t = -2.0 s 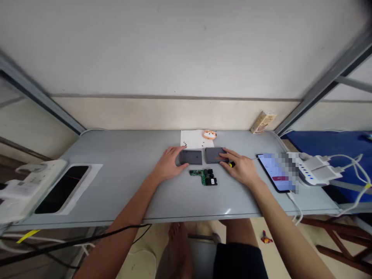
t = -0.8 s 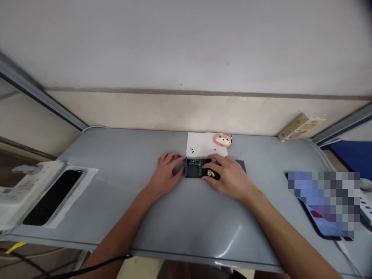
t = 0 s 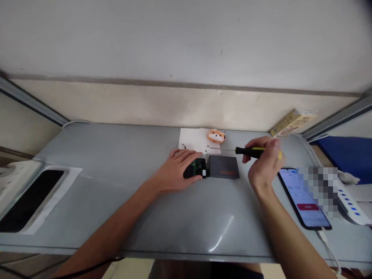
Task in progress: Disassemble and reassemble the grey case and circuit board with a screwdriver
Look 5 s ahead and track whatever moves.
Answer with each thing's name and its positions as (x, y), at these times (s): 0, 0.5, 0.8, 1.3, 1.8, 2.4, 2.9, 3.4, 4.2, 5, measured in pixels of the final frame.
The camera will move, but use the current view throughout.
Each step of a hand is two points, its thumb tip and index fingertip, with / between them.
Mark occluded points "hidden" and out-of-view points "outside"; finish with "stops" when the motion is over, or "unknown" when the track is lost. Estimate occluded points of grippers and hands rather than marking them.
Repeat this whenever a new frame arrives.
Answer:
black and yellow screwdriver: (247, 152) (227, 155) (227, 154) (231, 149) (228, 153) (225, 155) (225, 156) (223, 154) (221, 160) (211, 148)
tiny screw: (206, 151) (206, 151) (205, 150) (201, 149) (196, 155) (194, 158) (195, 160) (194, 159) hidden hidden
left hand: (200, 175)/(203, 155) (201, 177)/(203, 157) (201, 177)/(204, 158) (201, 176)/(204, 159) (192, 163)/(192, 155) (191, 161)/(192, 160) (191, 162)/(194, 161) (190, 161)/(194, 160) (201, 178)/(203, 157) (200, 177)/(203, 163)
right hand: (272, 139)/(244, 146) (226, 149)/(224, 154) (230, 145)/(226, 153) (243, 137)/(230, 146) (243, 139)/(232, 151) (236, 142)/(228, 153) (235, 143)/(228, 153) (234, 139)/(229, 150) (219, 152)/(221, 160) (201, 144)/(210, 152)

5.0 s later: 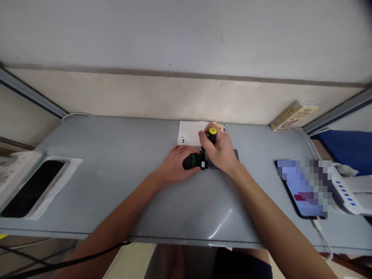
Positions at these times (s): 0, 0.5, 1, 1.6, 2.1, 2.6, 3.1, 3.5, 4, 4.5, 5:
right hand: (199, 135)/(208, 142) (206, 130)/(204, 135) (220, 122)/(210, 130) (219, 125)/(220, 133) (218, 125)/(221, 134) (219, 124)/(219, 135) (220, 123)/(218, 131) (227, 118)/(214, 129) (232, 116)/(214, 127) (226, 119)/(212, 129) (230, 117)/(213, 126)

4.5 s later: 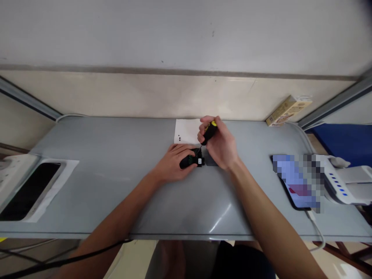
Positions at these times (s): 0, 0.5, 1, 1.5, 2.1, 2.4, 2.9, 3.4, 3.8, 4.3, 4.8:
black and yellow screwdriver: (208, 136) (209, 136) (209, 135) (211, 135) (210, 134) (212, 138) (224, 124) (219, 125) (209, 130) stops
tiny screw: hidden hidden hidden hidden hidden (203, 135) (203, 135) (194, 137) (184, 145) stops
left hand: (195, 164)/(196, 157) (195, 164)/(196, 157) (195, 163)/(196, 157) (195, 164)/(196, 157) (195, 163)/(196, 158) (195, 163)/(197, 158) (192, 161)/(195, 157) (182, 148)/(185, 143) (183, 146)/(184, 147) stops
right hand: (218, 115)/(206, 126) (222, 112)/(207, 123) (223, 112)/(207, 121) (225, 111)/(208, 120) (222, 113)/(207, 121) (210, 121)/(213, 130) (235, 111)/(230, 118) (232, 111)/(225, 120) (222, 113)/(215, 124) (225, 113)/(217, 124) (225, 114)/(217, 125)

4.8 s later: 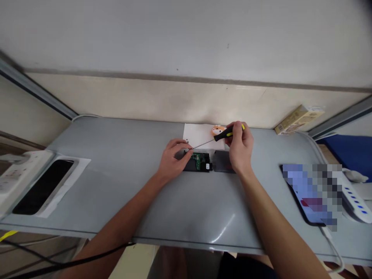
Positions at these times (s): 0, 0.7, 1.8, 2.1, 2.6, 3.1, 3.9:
black and yellow screwdriver: (221, 136) (212, 140) (209, 142) (208, 142) (207, 143) (200, 142) (195, 134)
left hand: (191, 150)/(192, 149) (179, 149)/(184, 147) (183, 152)/(190, 154) stops
right hand: (238, 121)/(228, 131) (221, 129)/(217, 133) (214, 134)/(212, 135) (212, 135)/(211, 136) (210, 136)/(210, 138) (201, 134)/(201, 137) (202, 112)/(190, 122)

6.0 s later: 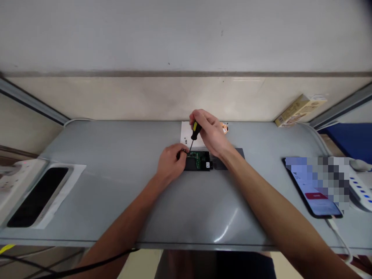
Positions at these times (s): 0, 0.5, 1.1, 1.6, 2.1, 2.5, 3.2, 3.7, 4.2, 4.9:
black and yellow screwdriver: (195, 133) (192, 135) (195, 137) (203, 134) (238, 161) (230, 157) (220, 165) (230, 147) (211, 137) (210, 138)
grey case base tray: (197, 161) (196, 161) (197, 161) (196, 162) (195, 162) (195, 160) (196, 165) (203, 167) (203, 166) (203, 162)
grey vented case cover: (228, 159) (228, 159) (228, 159) (228, 159) (228, 159) (221, 158) (210, 165) (204, 163) (204, 162) (204, 159)
left hand: (182, 152)/(189, 154) (182, 153)/(189, 154) (182, 152)/(189, 155) (183, 152)/(190, 153) (184, 174)/(190, 148) (185, 173)/(189, 149) (192, 179)/(196, 149) (197, 180)/(199, 155) (195, 173)/(194, 159) (192, 159)/(194, 157)
right hand: (195, 110)/(193, 123) (188, 120)/(195, 126) (190, 119)/(191, 130) (196, 122)/(200, 130) (233, 173)/(224, 152) (223, 171)/(214, 151) (215, 179)/(204, 160) (219, 144)/(210, 141) (223, 130)/(215, 135) (219, 131)/(213, 136)

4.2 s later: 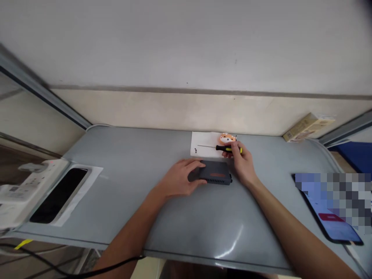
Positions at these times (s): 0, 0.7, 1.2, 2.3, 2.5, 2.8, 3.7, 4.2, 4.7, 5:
black and yellow screwdriver: (222, 148) (220, 149) (236, 154) (233, 156) (233, 156) (227, 148) (221, 149) (223, 148) (226, 148) (239, 149)
grey case base tray: (213, 175) (214, 172) (215, 172) (217, 171) (216, 172) (216, 172) (216, 172) (216, 172) (211, 171) (207, 169)
grey vented case cover: (214, 171) (215, 168) (215, 166) (217, 167) (216, 167) (216, 167) (215, 166) (216, 167) (212, 165) (208, 164)
small black screw: (196, 148) (196, 148) (196, 148) (196, 148) (196, 148) (196, 148) (197, 147) (199, 146) (200, 146) (208, 155)
left hand: (205, 182)/(205, 168) (204, 168)/(205, 166) (205, 174)/(199, 153) (203, 171)/(205, 167) (202, 171)/(204, 170) (201, 171)/(202, 170) (198, 170)/(203, 171) (199, 170)/(203, 170) (200, 170)/(204, 166) (200, 168)/(204, 165)
right hand: (234, 142)/(226, 146) (231, 143)/(223, 147) (249, 139)/(242, 149) (243, 141)/(236, 151) (243, 141)/(236, 150) (239, 139)/(229, 145) (230, 144)/(221, 147) (232, 142)/(224, 147) (238, 140)/(228, 146) (255, 135)/(244, 146)

